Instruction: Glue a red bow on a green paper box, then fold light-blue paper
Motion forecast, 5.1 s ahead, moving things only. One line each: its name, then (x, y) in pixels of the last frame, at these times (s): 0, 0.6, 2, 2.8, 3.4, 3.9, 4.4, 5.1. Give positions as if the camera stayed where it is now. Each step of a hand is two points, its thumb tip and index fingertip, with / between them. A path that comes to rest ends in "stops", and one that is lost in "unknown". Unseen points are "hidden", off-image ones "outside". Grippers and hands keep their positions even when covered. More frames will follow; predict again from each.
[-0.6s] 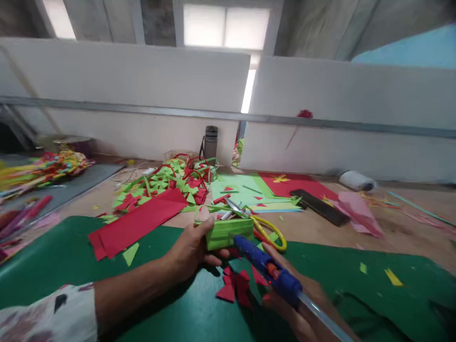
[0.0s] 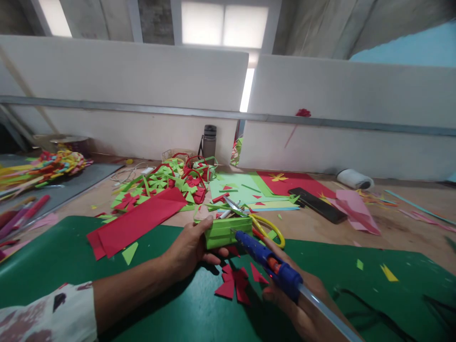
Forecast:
green paper box: (229, 232) (229, 232) (229, 232) (227, 233) (224, 224) (225, 224) (228, 230) (227, 237)
blue glue gun: (274, 268) (274, 271) (278, 265) (295, 253) (306, 246) stops
red paper bow: (234, 283) (234, 283) (234, 283) (234, 283) (234, 283) (232, 283) (231, 256) (231, 244)
left hand: (215, 217)/(228, 225) (215, 218)/(228, 228) (215, 218)/(229, 225) (215, 223)/(224, 226) (209, 218)/(220, 217) (209, 217)/(222, 218) (215, 217)/(226, 222) (221, 220)/(231, 228)

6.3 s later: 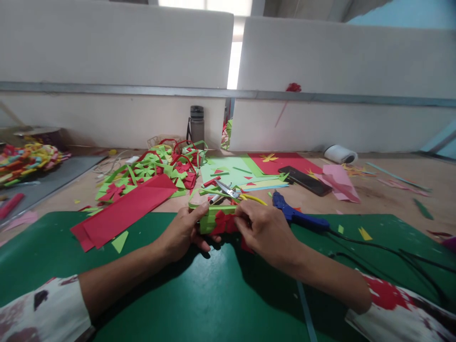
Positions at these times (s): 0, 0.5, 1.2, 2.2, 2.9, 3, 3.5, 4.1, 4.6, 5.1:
left hand: (214, 204)/(224, 214) (213, 202)/(223, 213) (208, 199)/(221, 213) stops
right hand: (241, 216)/(240, 223) (238, 216)/(235, 212) (234, 266)/(230, 240) (228, 262)/(225, 235) (229, 255)/(224, 232) (228, 257)/(224, 233) (228, 255)/(222, 233) (226, 253)/(222, 232) (229, 252)/(222, 232) (247, 205)/(238, 196)

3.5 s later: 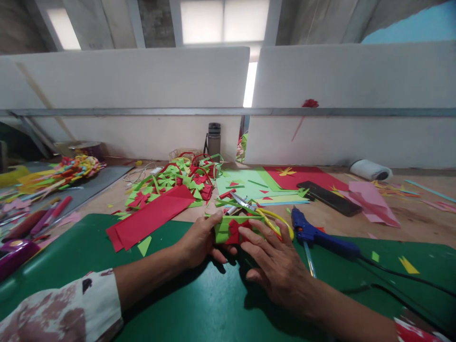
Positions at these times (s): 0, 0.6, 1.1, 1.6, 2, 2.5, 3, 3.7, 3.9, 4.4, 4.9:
green paper box: (237, 229) (236, 229) (235, 228) (241, 231) (245, 227) (239, 230) (240, 209) (222, 199) (217, 204) (216, 209) (216, 212)
red paper bow: (237, 232) (237, 232) (237, 230) (240, 234) (242, 229) (235, 233) (236, 210) (221, 200) (216, 206) (215, 213) (217, 218)
folded red paper: (152, 217) (152, 217) (152, 217) (152, 217) (152, 217) (152, 217) (165, 206) (190, 236) (183, 245) (179, 253) (179, 253)
left hand: (225, 210)/(239, 223) (227, 212)/(240, 225) (224, 212)/(238, 223) (224, 213)/(237, 225) (226, 217)/(232, 220) (221, 219)/(225, 217) (165, 200)/(163, 193) (195, 218)/(195, 212) (188, 200)/(192, 204) (193, 215)/(188, 204) (198, 225)/(196, 209)
right hand: (245, 271)/(239, 247) (244, 268)/(239, 246) (246, 267)/(239, 247) (264, 220)/(255, 211) (262, 227)/(254, 216) (256, 233)/(247, 220) (254, 216)/(255, 206) (238, 204)/(238, 196) (233, 208)/(233, 198) (235, 213)/(232, 202) (235, 214)/(236, 205)

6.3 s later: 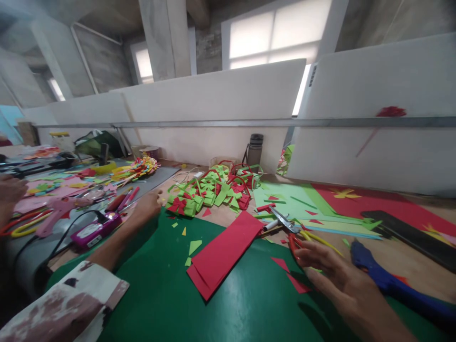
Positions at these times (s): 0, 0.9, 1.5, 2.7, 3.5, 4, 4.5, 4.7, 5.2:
folded red paper: (225, 253) (237, 240) (249, 232) (246, 224) (268, 215) stops
left hand: (169, 196)/(167, 192) (237, 284)/(245, 255) (236, 247)/(235, 243) (239, 242)/(248, 240) (331, 279)/(330, 272) (353, 295)/(367, 293) (358, 296)/(366, 303) (358, 296)/(366, 303) (353, 297)/(361, 303)
right hand: (303, 266)/(296, 246) (265, 282)/(240, 266) (278, 289)/(261, 281) (285, 304)/(278, 296) (339, 253)/(340, 250) unknown

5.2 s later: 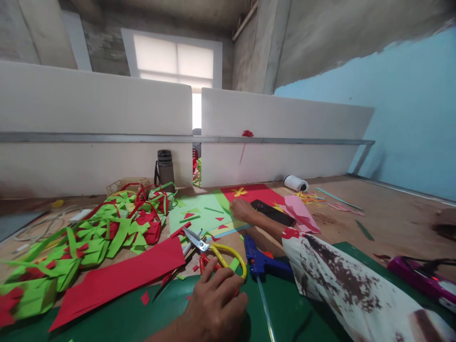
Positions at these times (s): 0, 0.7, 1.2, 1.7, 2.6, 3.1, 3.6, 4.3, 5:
left hand: (241, 301)/(247, 301) (242, 306)/(247, 304) (230, 268)/(232, 270) (237, 228)/(234, 220) unknown

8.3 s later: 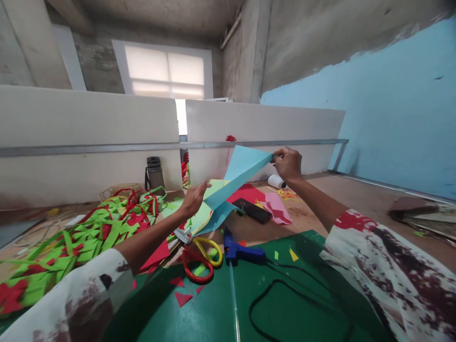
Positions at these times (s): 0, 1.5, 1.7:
light-blue paper sheet: (239, 173) (130, 309) (126, 314)
stack of light-green and pastel paper sheets: (203, 204) (193, 210) (193, 210)
left hand: (214, 194)/(213, 187) outside outside
right hand: (269, 151)/(270, 153) (198, 248)/(187, 243) (195, 267)/(181, 259)

